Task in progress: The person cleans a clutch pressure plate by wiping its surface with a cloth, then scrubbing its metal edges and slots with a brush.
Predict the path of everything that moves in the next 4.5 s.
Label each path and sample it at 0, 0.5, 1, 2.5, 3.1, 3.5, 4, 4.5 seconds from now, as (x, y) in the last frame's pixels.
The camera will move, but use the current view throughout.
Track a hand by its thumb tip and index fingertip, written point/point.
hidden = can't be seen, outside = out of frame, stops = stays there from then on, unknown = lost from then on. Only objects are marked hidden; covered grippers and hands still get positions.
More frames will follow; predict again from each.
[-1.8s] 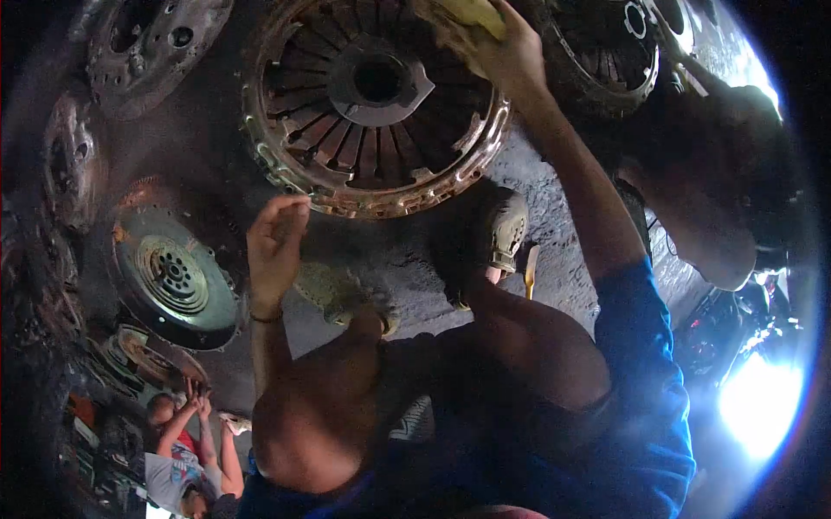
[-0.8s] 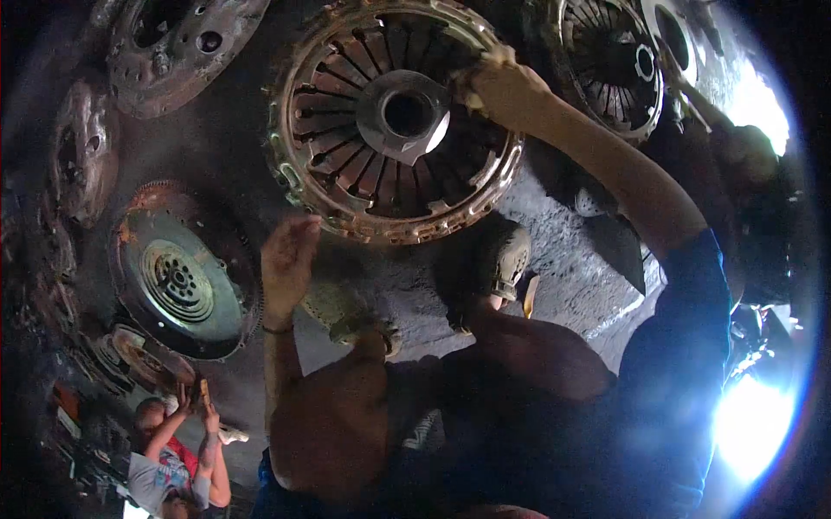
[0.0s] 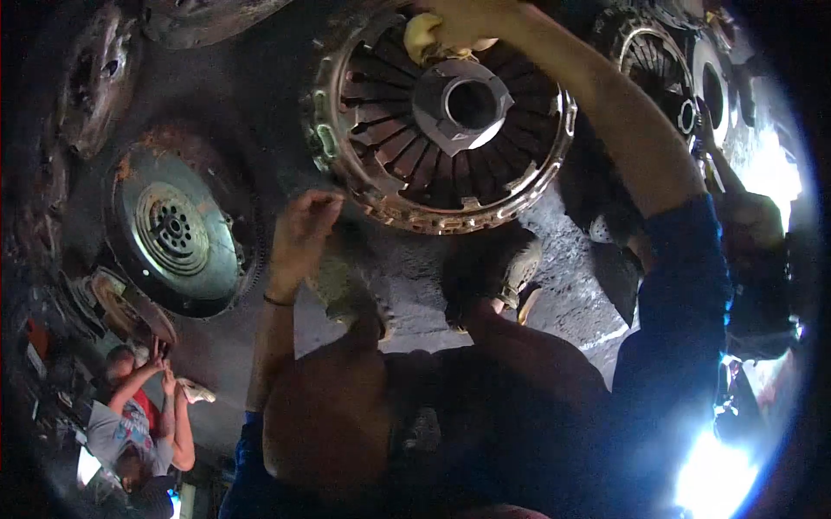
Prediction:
yellow cleaning cloth: (431, 36) (372, 84) (446, 165) (534, 117) (534, 69) (520, 62) (421, 16) (410, 31)
left hand: (335, 201)/(338, 195) (322, 206)/(325, 201) (324, 206)/(329, 198) (388, 223)/(388, 215) (384, 222)/(385, 212) (366, 228)/(371, 218) (360, 220)/(365, 213) (366, 218)/(370, 212)
right hand: (443, 50)/(430, 34) (388, 89)/(383, 78) (454, 206)/(446, 181) (547, 143)/(544, 129) (547, 109)/(547, 91) (520, 73)/(529, 49) (425, 21)/(432, 10) (411, 35)/(417, 16)

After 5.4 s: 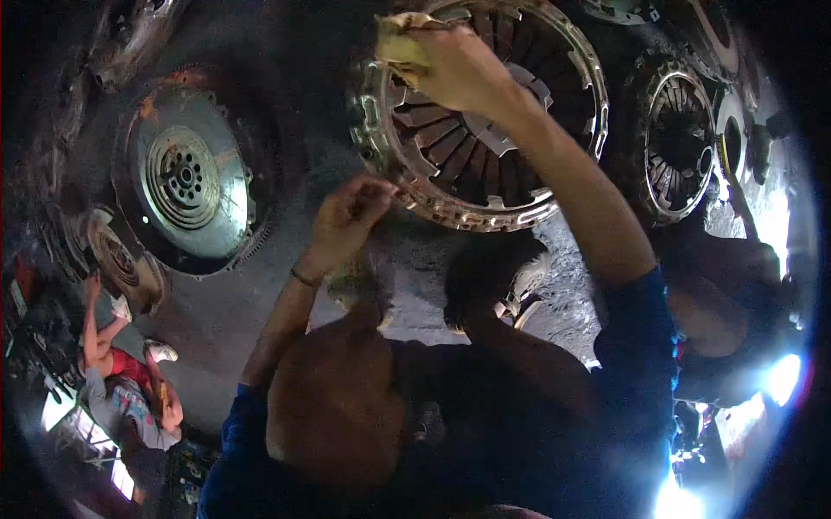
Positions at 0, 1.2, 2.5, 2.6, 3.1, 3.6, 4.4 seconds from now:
yellow cleaning cloth: (403, 49) (462, 199) (611, 228) (601, 204) (605, 199) (608, 199) (592, 171)
left hand: (382, 196)/(386, 184) (391, 192)/(386, 178) (444, 201)/(445, 187) (448, 200)/(448, 186) (447, 200)/(444, 186) stops
right hand: (419, 99)/(416, 80) (485, 251)/(486, 227) (595, 239)/(604, 221) (582, 220)/(591, 205) (590, 223)/(592, 209) (601, 220)/(598, 214) (582, 184)/(600, 170)

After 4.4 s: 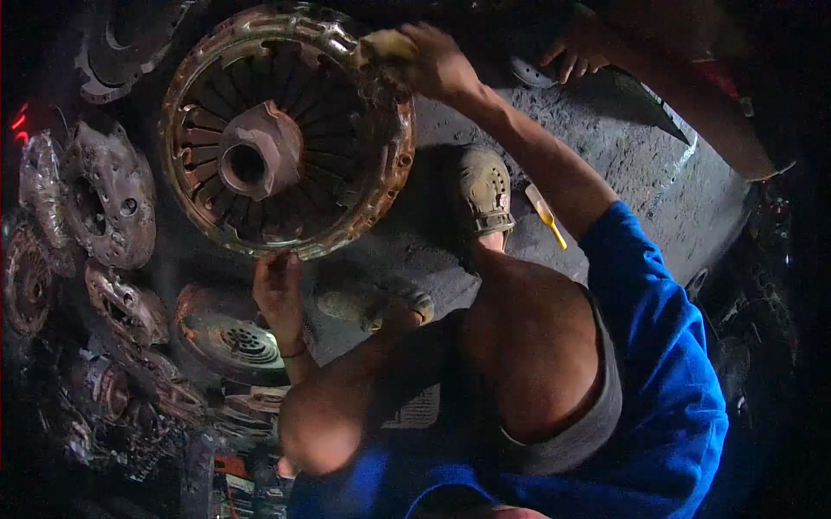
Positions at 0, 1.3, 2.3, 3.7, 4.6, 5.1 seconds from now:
yellow cleaning cloth: (388, 53) (146, 159) (154, 56) (144, 133) (226, 248) (198, 234)
left hand: (291, 259)/(286, 249) (279, 291)/(280, 283) (280, 310)/(279, 304) (290, 293)/(290, 284) (255, 309)/(255, 305) (242, 332)/(245, 327)
right hand: (397, 74)/(395, 39) (156, 153)/(142, 146) (145, 85)/(149, 68) (153, 148)/(156, 136) (250, 266)/(243, 256) (199, 244)/(189, 232)

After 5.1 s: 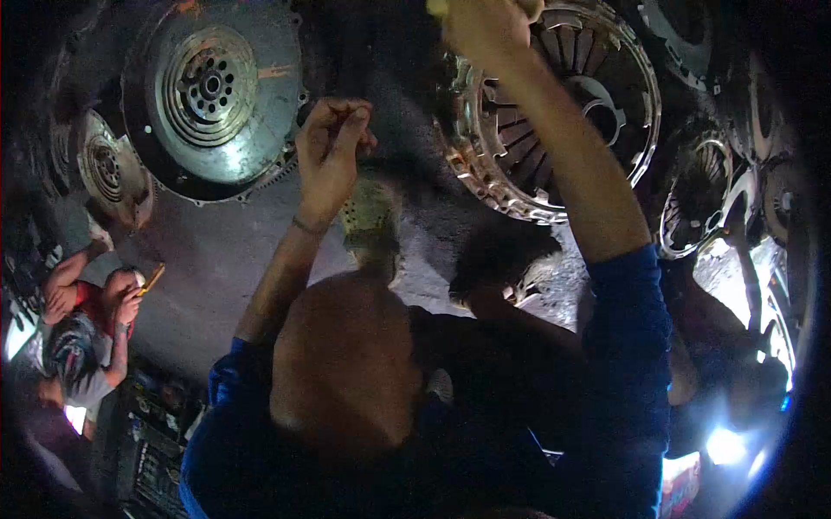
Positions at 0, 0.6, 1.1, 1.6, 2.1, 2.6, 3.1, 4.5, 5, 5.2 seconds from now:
yellow cleaning cloth: (467, 13) (546, 202) (650, 210) (607, 234) (648, 162) (627, 187) (595, 153) (624, 154) (609, 154) (632, 165)
left hand: (360, 113)/(364, 112) (426, 118)/(427, 104) (522, 119)/(528, 103) (650, 172)/(651, 163) (631, 149)/(642, 119) (626, 147)/(637, 116) (630, 148)/(640, 120) (630, 142)/(638, 133) (628, 139)/(630, 124) (625, 136)/(633, 122)
right hand: (454, 13)/outside (540, 230)/(543, 193) (645, 215)/(647, 205) (610, 237)/(612, 225) (625, 178)/(636, 164) (616, 200)/(623, 184) (592, 168)/(602, 150) (615, 166)/(618, 156) (597, 150)/(602, 141) (641, 165)/(633, 150)

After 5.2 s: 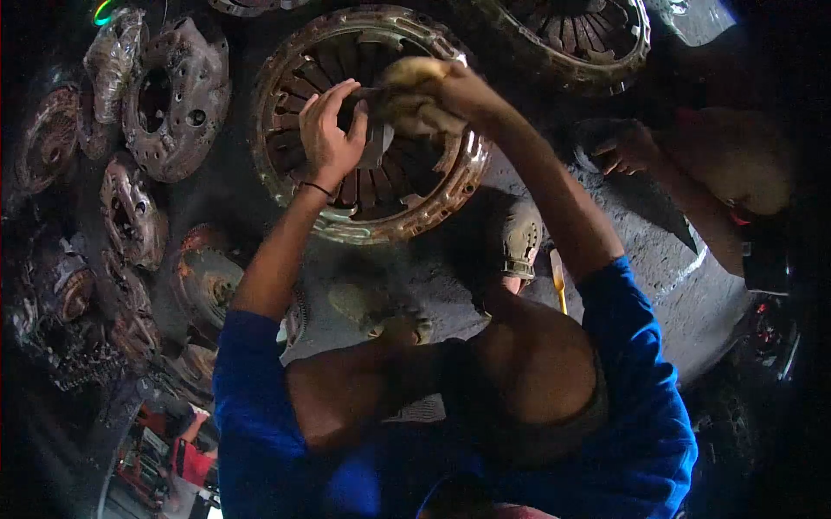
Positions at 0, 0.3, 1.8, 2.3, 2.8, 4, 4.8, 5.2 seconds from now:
yellow cleaning cloth: (418, 91) (436, 61) (385, 85) (440, 95) (398, 56) (379, 81) (363, 76) (416, 106)
left hand: (363, 103)/(357, 84) (366, 104)/(357, 83) (390, 116)/(373, 64) (397, 119)/(370, 67) (391, 137)/(383, 86) (383, 126)/(363, 72) (378, 108)/(337, 69) (384, 131)/(380, 76)
right hand: (415, 83)/(407, 81) (432, 88)/(435, 66) (388, 119)/(392, 91) (453, 128)/(445, 101) (410, 87)/(410, 68) (390, 120)/(381, 96) (375, 101)/(368, 69) (423, 128)/(412, 98)

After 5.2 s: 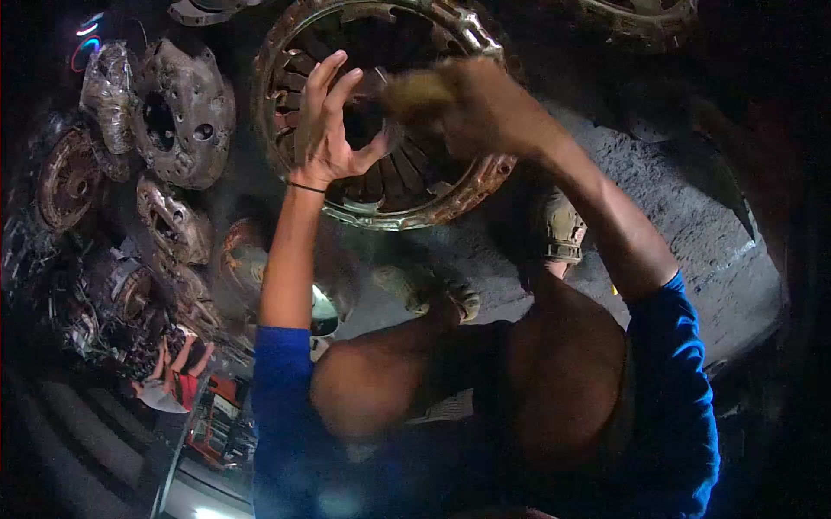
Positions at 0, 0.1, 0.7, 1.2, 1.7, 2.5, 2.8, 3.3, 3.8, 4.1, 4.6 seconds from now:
yellow cleaning cloth: (418, 95) (373, 45) (415, 57) (434, 133) (420, 105) (418, 125) (420, 107) (402, 168) (432, 104) (418, 146) (433, 101)
left hand: (388, 127)/(363, 70) (383, 120)/(351, 65) (354, 85)/(334, 49) (331, 96)/(314, 70) (320, 104)/(301, 85) (303, 125)/(287, 102) (349, 112)/(362, 85) (325, 111)/(338, 85) (317, 131)/(310, 107) (317, 133)/(306, 110) (333, 155)/(305, 131)
right hand: (431, 121)/(412, 84) (399, 88)/(377, 56) (435, 107)/(406, 68) (441, 178)/(421, 152) (430, 139)/(400, 114) (433, 166)/(417, 125) (415, 155)/(405, 117) (414, 206)/(395, 177) (423, 148)/(394, 116) (421, 187)/(416, 174) (418, 162)/(414, 148)

